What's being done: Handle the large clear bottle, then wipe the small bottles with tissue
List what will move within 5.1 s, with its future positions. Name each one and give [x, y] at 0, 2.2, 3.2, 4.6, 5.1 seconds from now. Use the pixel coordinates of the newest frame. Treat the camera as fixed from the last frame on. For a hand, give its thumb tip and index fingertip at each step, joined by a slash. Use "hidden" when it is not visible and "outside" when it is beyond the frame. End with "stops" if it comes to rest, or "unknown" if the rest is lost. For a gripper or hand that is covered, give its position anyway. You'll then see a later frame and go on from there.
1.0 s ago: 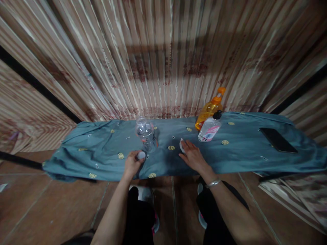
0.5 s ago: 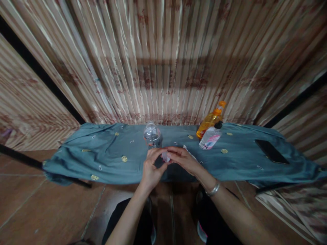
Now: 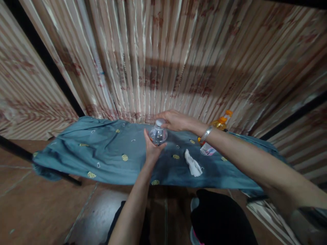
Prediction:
large clear plastic bottle: hidden [161, 137] [168, 141] [172, 142] [172, 142]
white bottle cap: [159, 122] [162, 124] [168, 128] [167, 126] [170, 127]
white tissue: [193, 164] [193, 164] [188, 157] [185, 142] [188, 139]
right hand: [162, 126]/[154, 122] [159, 129]/[164, 124] [191, 163]/[184, 154] [181, 143]/[179, 130] [183, 141]/[181, 129]

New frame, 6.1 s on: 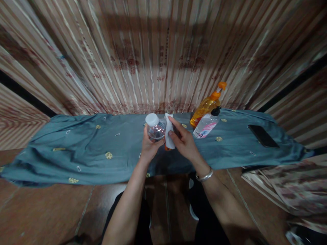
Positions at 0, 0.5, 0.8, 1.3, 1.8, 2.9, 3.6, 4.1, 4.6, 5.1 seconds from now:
large clear plastic bottle: [157, 133] [154, 131] [154, 133] [159, 135] [162, 135] [169, 138] [148, 132] [144, 129] [147, 129] [147, 128]
white bottle cap: [152, 120] [144, 115] [145, 113] [156, 115] [158, 116] hidden [125, 115] [119, 113] [148, 115] [145, 114]
white tissue: [169, 132] [163, 138] [169, 143] [170, 132] [172, 131] [172, 122] [170, 142] [166, 160] [178, 136] [204, 148]
left hand: [166, 138]/[153, 125] [160, 135]/[145, 126] [160, 135]/[146, 126] [165, 137]/[152, 125] [169, 139]/[156, 127] [175, 146]/[162, 129] [148, 127]/[139, 125] [144, 125]/[130, 122] [158, 133]/[138, 119] [155, 135]/[135, 121]
right hand: [169, 132]/[167, 118] [165, 137]/[163, 123] [167, 135]/[160, 128] [170, 128]/[167, 117] [171, 134]/[167, 121] [164, 118]/[158, 119] [171, 137]/[166, 130] [167, 146]/[162, 153] [180, 142]/[175, 138] [205, 148]/[199, 147]

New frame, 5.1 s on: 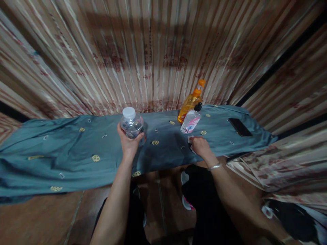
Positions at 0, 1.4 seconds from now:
white tissue: [191, 142] [176, 146]
left hand: [143, 134]/[122, 121] [203, 188]/[198, 162]
right hand: [191, 143]/[186, 142] [187, 166]/[171, 162]

